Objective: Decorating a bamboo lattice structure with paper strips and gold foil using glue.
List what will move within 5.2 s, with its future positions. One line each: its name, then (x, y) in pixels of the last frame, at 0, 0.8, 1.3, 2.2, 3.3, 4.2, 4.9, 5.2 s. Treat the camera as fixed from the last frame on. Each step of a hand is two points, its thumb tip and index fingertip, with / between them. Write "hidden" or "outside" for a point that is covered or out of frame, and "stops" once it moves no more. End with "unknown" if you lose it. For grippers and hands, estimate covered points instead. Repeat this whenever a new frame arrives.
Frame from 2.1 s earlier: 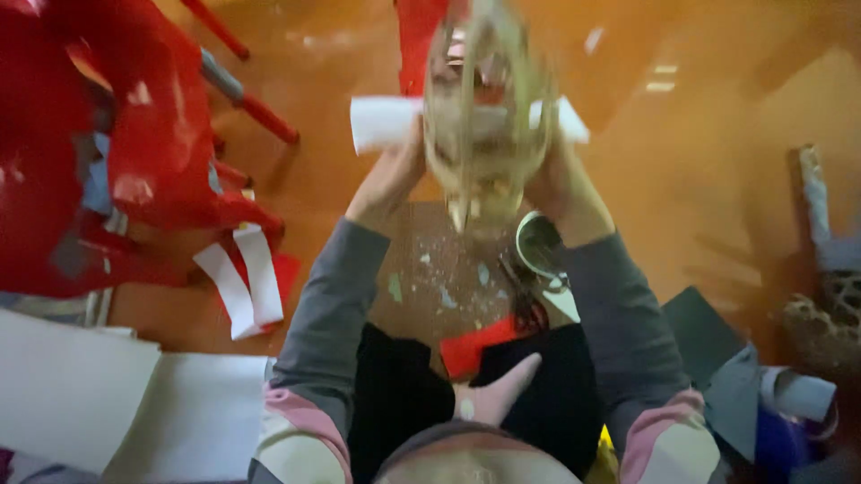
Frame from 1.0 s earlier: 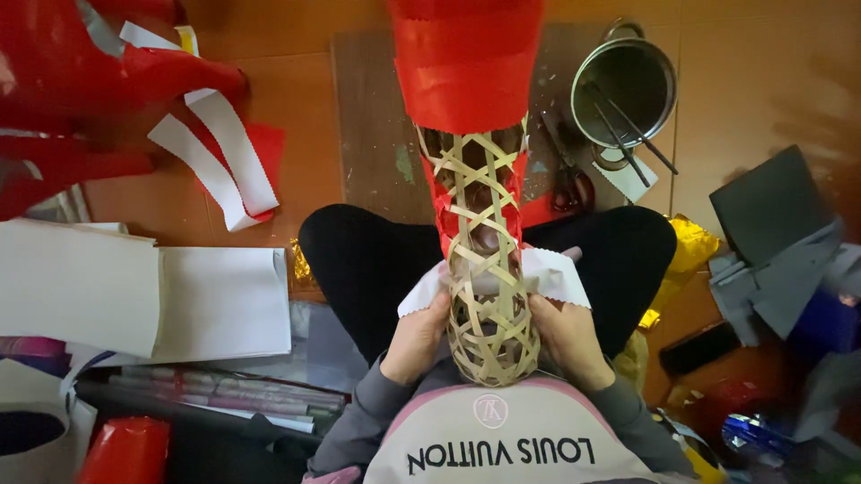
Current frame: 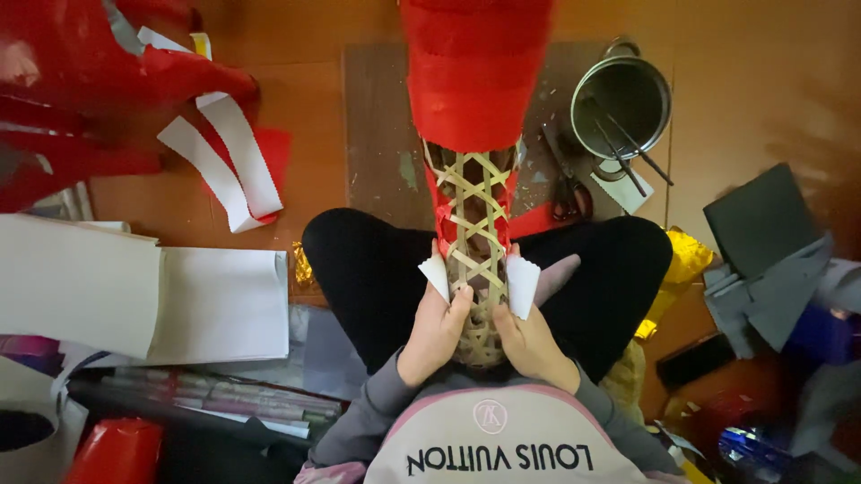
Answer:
red paper horse with bamboo lattice head: (474, 155) (461, 141) (455, 123) (461, 66) outside outside stops
white paper strip with serrated edge: (482, 280) (459, 265) (460, 246) (470, 199) hidden hidden hidden hidden
gold foil sheet: (681, 269) (681, 269) (681, 269) (681, 269) (681, 269) (681, 269) (681, 269) (692, 245)
left hand: (474, 290)/(443, 243) (464, 268)/(432, 222) (452, 256)/(431, 196) (456, 206)/(430, 148) (439, 97)/(412, 46) (423, 132)/(387, 86) (430, 214)/(428, 201) (431, 213)/(431, 202)
right hand: (496, 304)/(491, 278) (482, 291)/(481, 249) (485, 277)/(465, 218) (509, 228)/(489, 171) outside (557, 161)/(559, 151) (650, 263)/(663, 269) (645, 262)/(654, 271)

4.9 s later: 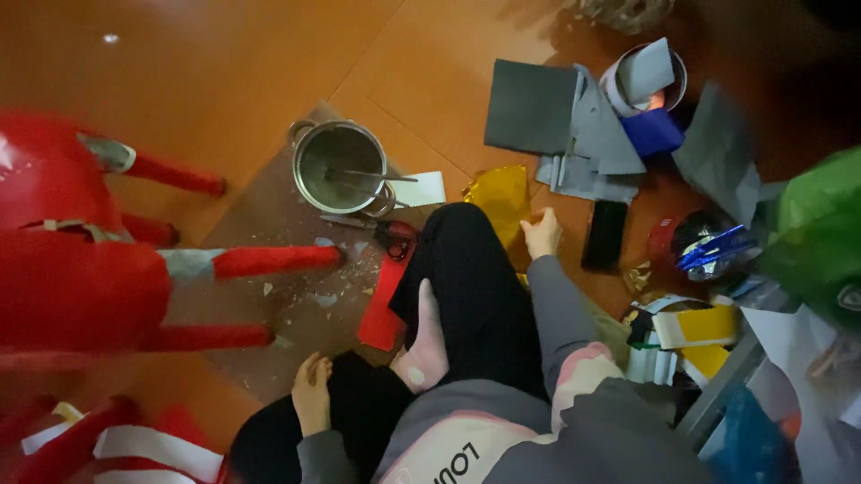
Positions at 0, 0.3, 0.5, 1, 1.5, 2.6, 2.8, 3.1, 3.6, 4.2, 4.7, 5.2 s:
red paper horse with bamboo lattice head: (94, 255) (94, 255) (94, 255) (94, 255) (94, 255) (94, 255) (94, 255) outside outside outside outside outside
gold foil sheet: (500, 202) (508, 205) (509, 206) (502, 164) outside outside outside outside (10, 294) outside outside outside
left hand: (322, 365)/(318, 355) (325, 362)/(323, 352) (326, 364)/(322, 353) (322, 356)/(316, 342) (171, 422)/(143, 417) outside outside outside outside outside outside outside
right hand: (524, 223)/(537, 218) (522, 225)/(535, 224) (531, 226)/(541, 221) (511, 193)/(512, 191) (278, 317)/(246, 326) outside outside outside outside outside outside outside

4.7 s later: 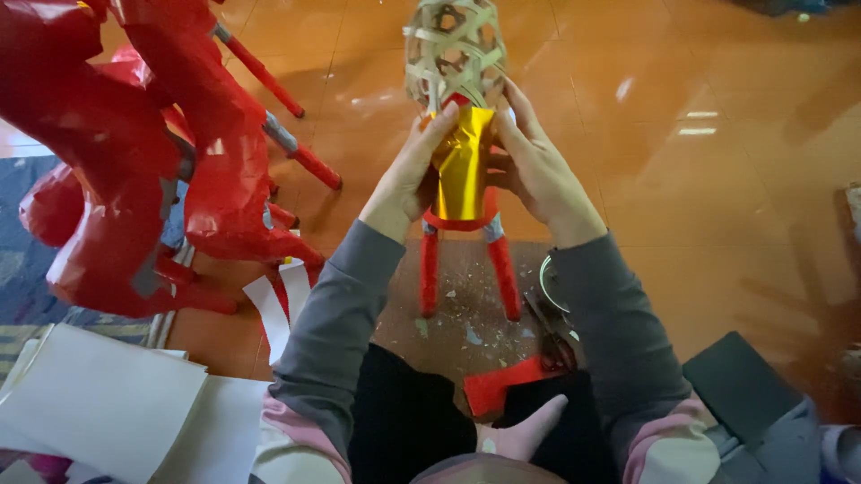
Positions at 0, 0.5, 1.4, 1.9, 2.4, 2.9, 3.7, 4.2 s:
red paper horse with bamboo lattice head: (460, 134) (415, 139) (364, 154) (337, 204) (337, 219) (346, 219) (353, 199) (353, 199)
gold foil sheet: (461, 164) (393, 114) (369, 174) (370, 246) (370, 265) (379, 260) (378, 243) (374, 242)
left hand: (447, 110)/(458, 110) (345, 65)/(390, 68) (298, 145)/(346, 142) (302, 240)/(320, 225) (310, 272)/(326, 246) (328, 265)/(316, 252) (345, 257)/(326, 237) (326, 253)/(341, 218)
right hand: (505, 114)/(496, 81) (407, 202)/(410, 178) (395, 200)/(416, 141) (397, 276)/(431, 211) (397, 302)/(393, 276) (380, 265)/(394, 258) (434, 293)/(398, 242) (386, 257)/(396, 245)

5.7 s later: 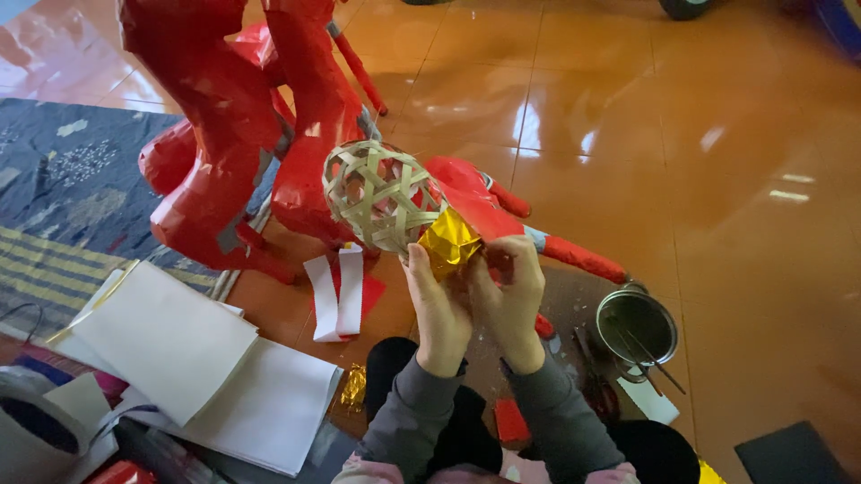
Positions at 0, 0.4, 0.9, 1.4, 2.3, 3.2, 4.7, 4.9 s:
red paper horse with bamboo lattice head: (437, 199) (437, 199) (447, 199) (447, 196) (516, 154) (552, 172) (548, 175) (550, 168)
gold foil sheet: (449, 242) (452, 241) (466, 239) (467, 238) (518, 166) (551, 205) stops
left hand: (412, 238)/(410, 220) (420, 232)/(406, 218) (441, 233)/(421, 217) (436, 231)/(422, 209) (495, 135)/(496, 135) (539, 174)/(517, 154) (529, 174)/(504, 155) (534, 170)/(502, 148)
right hand: (474, 250)/(484, 247) (478, 255)/(482, 244) (479, 260)/(489, 230) (487, 241)/(474, 187) (519, 210)/(530, 214) (529, 256)/(526, 228) (530, 260)/(527, 224) (550, 260)/(546, 240)

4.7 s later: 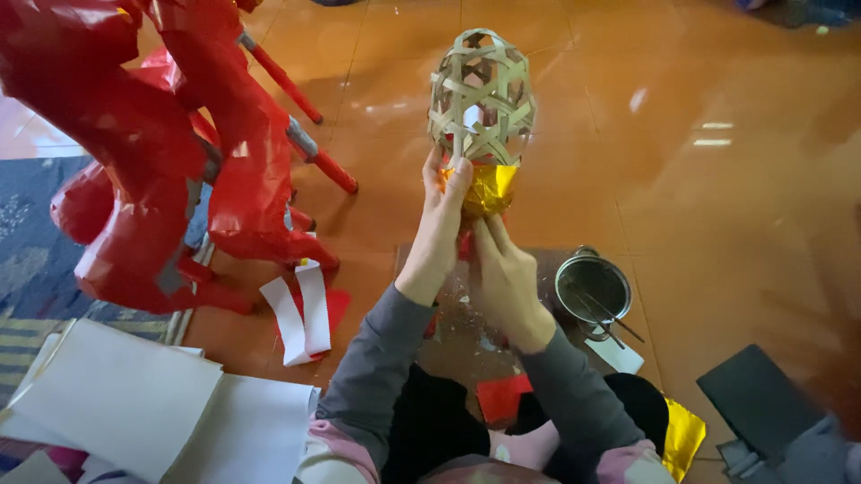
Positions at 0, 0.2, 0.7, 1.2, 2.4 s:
right hand: (474, 246)/(465, 211) (493, 244)/(485, 225) (476, 219)/(483, 220) (483, 215)/(481, 217) (499, 232)/(483, 203)

